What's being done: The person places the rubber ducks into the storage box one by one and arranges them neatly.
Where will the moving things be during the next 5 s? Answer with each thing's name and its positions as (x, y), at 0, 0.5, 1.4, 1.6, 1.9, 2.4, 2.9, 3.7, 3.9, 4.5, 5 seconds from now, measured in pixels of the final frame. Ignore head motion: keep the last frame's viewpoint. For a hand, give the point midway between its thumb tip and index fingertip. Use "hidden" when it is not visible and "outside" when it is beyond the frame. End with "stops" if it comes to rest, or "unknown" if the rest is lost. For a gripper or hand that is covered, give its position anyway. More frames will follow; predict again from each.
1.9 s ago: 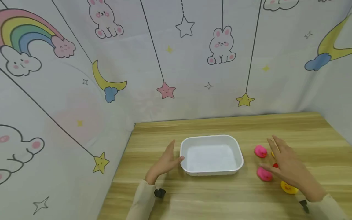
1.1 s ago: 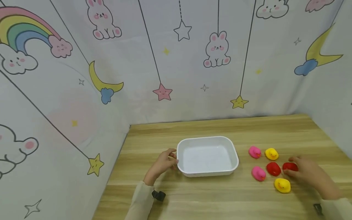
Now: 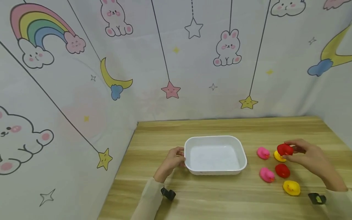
red rubber duck: (285, 150) (256, 136) (216, 133) (210, 134) (201, 138) (195, 148) (195, 150) (198, 155) stops
right hand: (278, 149) (251, 136) (212, 133) (206, 135) (197, 139) (191, 148) (191, 150) (196, 149) (199, 145) (215, 131) (241, 130)

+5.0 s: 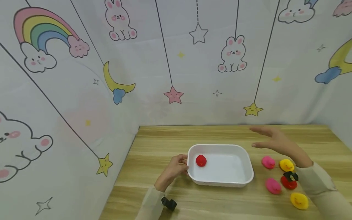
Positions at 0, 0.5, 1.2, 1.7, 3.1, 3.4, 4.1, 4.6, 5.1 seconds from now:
yellow rubber duck: (287, 165) (287, 165) (287, 165) (287, 165) (257, 145) (244, 141) (223, 140) (213, 148) (212, 155)
right hand: (246, 136) (270, 142) (283, 157) (283, 162) (251, 141) (239, 137) (218, 138) (208, 144) (207, 152)

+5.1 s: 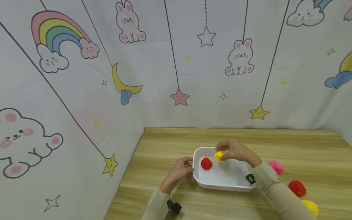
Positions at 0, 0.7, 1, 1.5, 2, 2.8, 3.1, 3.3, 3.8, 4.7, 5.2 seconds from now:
yellow rubber duck: (219, 156) (220, 163) stops
pink rubber duck: (276, 167) (276, 167) (276, 167) (276, 167) (276, 167) (276, 167) (276, 167) (276, 167) (276, 167) (277, 168) (269, 158)
right hand: (213, 154) (214, 161) (214, 161) (214, 160) (220, 152) (258, 148) (269, 153) (273, 156) (272, 164) (270, 164) (266, 152)

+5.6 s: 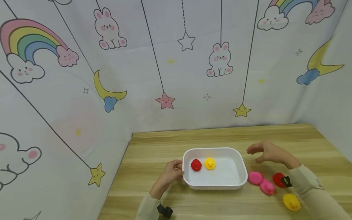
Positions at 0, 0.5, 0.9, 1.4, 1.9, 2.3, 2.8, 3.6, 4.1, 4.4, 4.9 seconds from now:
pink rubber duck: (255, 178) (254, 176) (252, 155) (244, 149) (234, 150) (225, 155) (223, 162) stops
right hand: (245, 156) (249, 174) (244, 157) (240, 151) (229, 150) (220, 156) (218, 162) (228, 156) (250, 167) (258, 182) (257, 186)

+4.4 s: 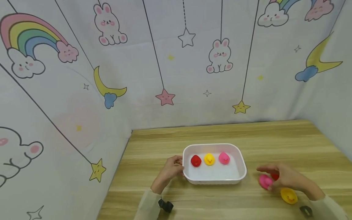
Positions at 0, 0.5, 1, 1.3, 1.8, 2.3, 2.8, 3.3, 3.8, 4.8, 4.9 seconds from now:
pink rubber duck: (266, 182) (263, 183) (255, 168) (242, 162) (220, 159) (204, 165) (195, 173) stops
right hand: (257, 177) (255, 180) (247, 165) (234, 159) (213, 158) (197, 165) (190, 172) (190, 172) (198, 166) (248, 157) (253, 158)

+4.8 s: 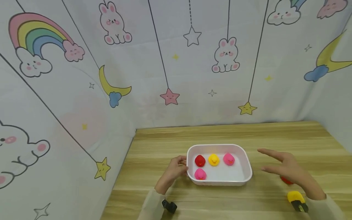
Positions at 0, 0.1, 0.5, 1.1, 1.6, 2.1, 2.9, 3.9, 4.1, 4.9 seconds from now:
red rubber duck: (287, 180) (287, 180) (287, 180) (290, 176) (287, 172) (269, 160) (225, 164) (216, 172) stops
right hand: (254, 158) (260, 158) (278, 164) (282, 174) (279, 169) (262, 158) (218, 163) (210, 171) (210, 172) (225, 159)

